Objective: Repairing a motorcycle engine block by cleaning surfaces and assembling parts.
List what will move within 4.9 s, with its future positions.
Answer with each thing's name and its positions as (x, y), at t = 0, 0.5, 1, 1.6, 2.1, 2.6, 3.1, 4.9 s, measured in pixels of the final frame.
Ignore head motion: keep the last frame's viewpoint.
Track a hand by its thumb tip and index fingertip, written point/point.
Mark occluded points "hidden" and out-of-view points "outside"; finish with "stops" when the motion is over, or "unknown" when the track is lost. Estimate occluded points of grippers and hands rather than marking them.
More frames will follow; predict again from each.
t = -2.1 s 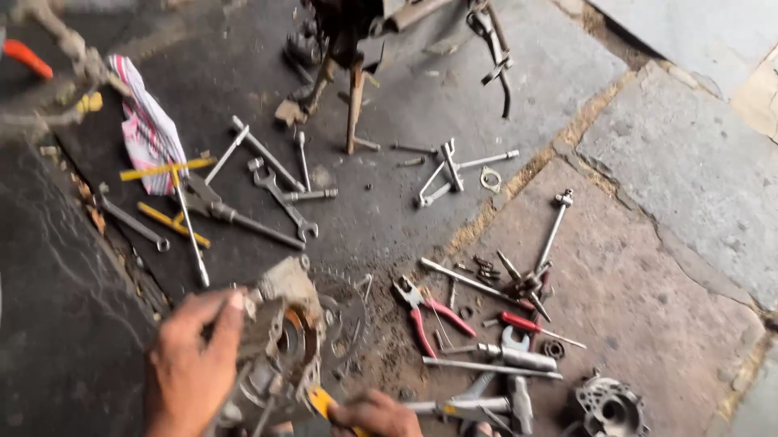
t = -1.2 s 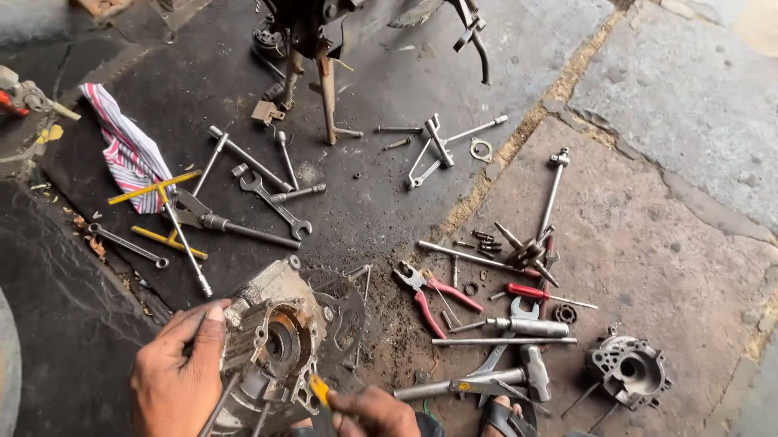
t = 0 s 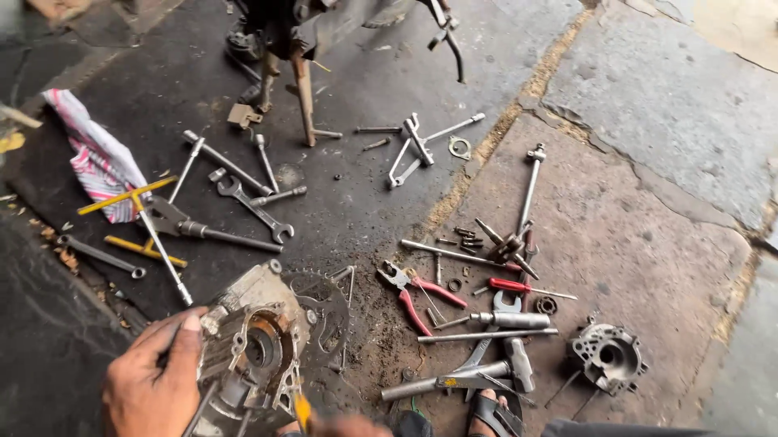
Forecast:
yellow hacksaw blade scraper: (304, 415) (299, 410) (314, 388) (333, 363) (332, 363) (323, 384) (292, 406) (318, 399)

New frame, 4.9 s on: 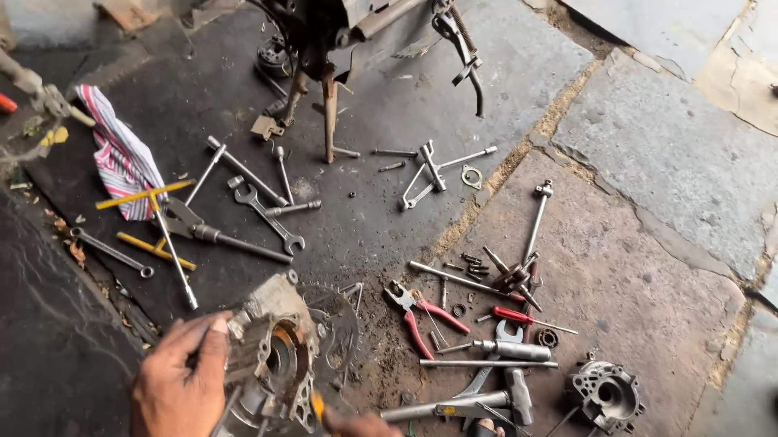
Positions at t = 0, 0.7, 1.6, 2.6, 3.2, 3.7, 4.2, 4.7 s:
yellow hacksaw blade scraper: (320, 408) (321, 368) (354, 375) (334, 389) (338, 387) (335, 379) (365, 359) (329, 387)
right hand: (334, 421)/(339, 405) (325, 409)/(332, 398) (355, 397)/(365, 357) (343, 402)/(333, 380) (335, 410)/(331, 377) (310, 386)/(332, 392) (358, 358)/(369, 360) (332, 394)/(331, 380)

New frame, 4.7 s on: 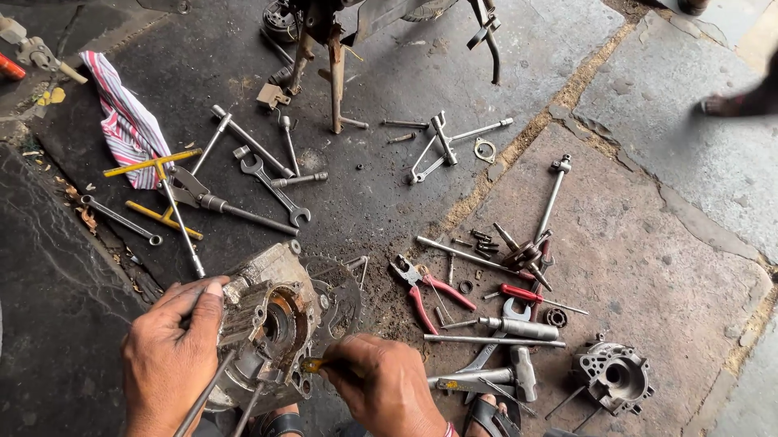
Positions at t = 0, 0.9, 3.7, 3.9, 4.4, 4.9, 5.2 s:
yellow hacksaw blade scraper: (323, 365) (352, 360) (358, 374) (369, 386) (315, 408) (321, 405) (321, 389)
grey crankcase half with long studs: (267, 328) (267, 330) (260, 318) (254, 356) (271, 341) stops
left hand: (216, 291)/(221, 285) (214, 292)/(218, 287) (220, 272)/(216, 268) (207, 298)/(209, 292) (221, 296)/(226, 291) stops
right hand: (326, 372)/(326, 359) (318, 370)/(321, 357) (341, 403)/(379, 375) (373, 403)/(383, 375) (328, 409)/(325, 384) (315, 415)/(316, 389) (329, 396)/(333, 392)

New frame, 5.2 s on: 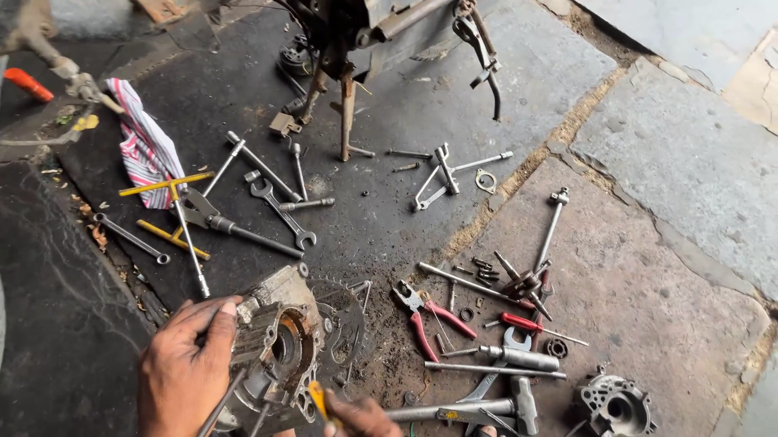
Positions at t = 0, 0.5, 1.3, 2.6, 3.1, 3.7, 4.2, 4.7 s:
yellow hacksaw blade scraper: (320, 402) (336, 377) (365, 332) (328, 333) (331, 344) (313, 335) (315, 342) (319, 318)
grey crankcase half with long studs: (275, 346) (277, 339) (279, 334) (280, 344) (280, 348) (282, 336) (279, 328) (272, 332)
left hand: (230, 304)/(235, 297) (229, 303)/(234, 301) (231, 299)/(237, 296) (235, 309)/(241, 302) (228, 320)/(234, 311) (227, 315)/(233, 304) (212, 317)/(220, 310) (225, 317)/(229, 308)

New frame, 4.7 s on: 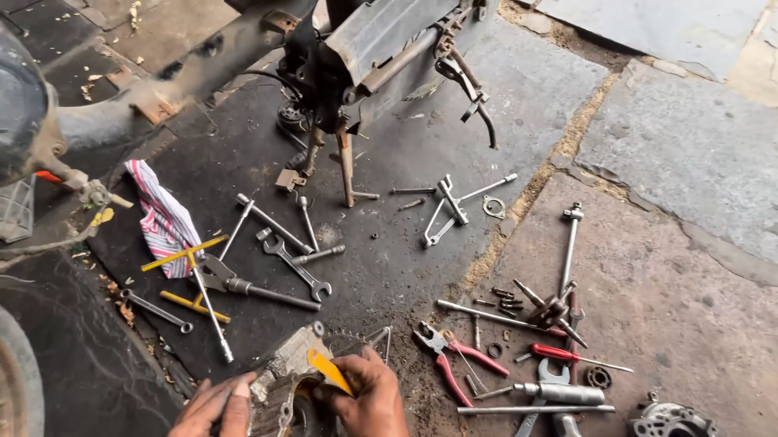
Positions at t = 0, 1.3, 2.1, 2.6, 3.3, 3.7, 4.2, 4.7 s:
yellow hacksaw blade scraper: (332, 373) outside (295, 386) (302, 410) (329, 376) (317, 326) outside outside
grey crankcase half with long studs: (289, 392) (293, 404) (292, 392) (295, 398) (298, 402) (292, 400) (262, 425) (250, 427)
left hand: (242, 383)/(245, 373) (248, 383)/(253, 378) (252, 384)/(255, 373) (254, 387)/(258, 373) (252, 390)/(258, 380) (245, 373)/(242, 393) (231, 353)/(236, 366) (189, 340)/(219, 381)
right hand: (325, 395)/(329, 371) outside/(338, 432) (321, 419)/(322, 401) (326, 426)/(327, 409) (307, 388)/(306, 368) (337, 342)/(347, 338) outside outside

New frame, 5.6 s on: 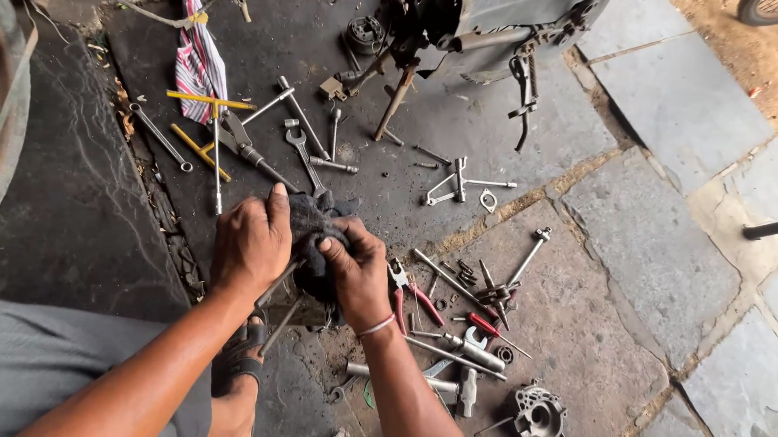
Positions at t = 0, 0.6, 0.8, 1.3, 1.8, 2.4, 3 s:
grey crankcase half with long studs: (288, 277) (298, 267) (302, 263) hidden hidden (274, 300) (303, 289)
dark cleaning rag: (319, 246) (360, 280) (381, 259) hidden hidden (302, 244) (357, 276)
left hand: (281, 186)/(270, 224) (266, 186)/(266, 217) (265, 178)/(275, 192) (396, 203)/(402, 212) (361, 225)/(366, 239) (240, 223)/(242, 229) (297, 234)/(274, 239)
right hand: (319, 243)/(317, 229) (398, 256)/(393, 244) (429, 233)/(422, 214) unknown

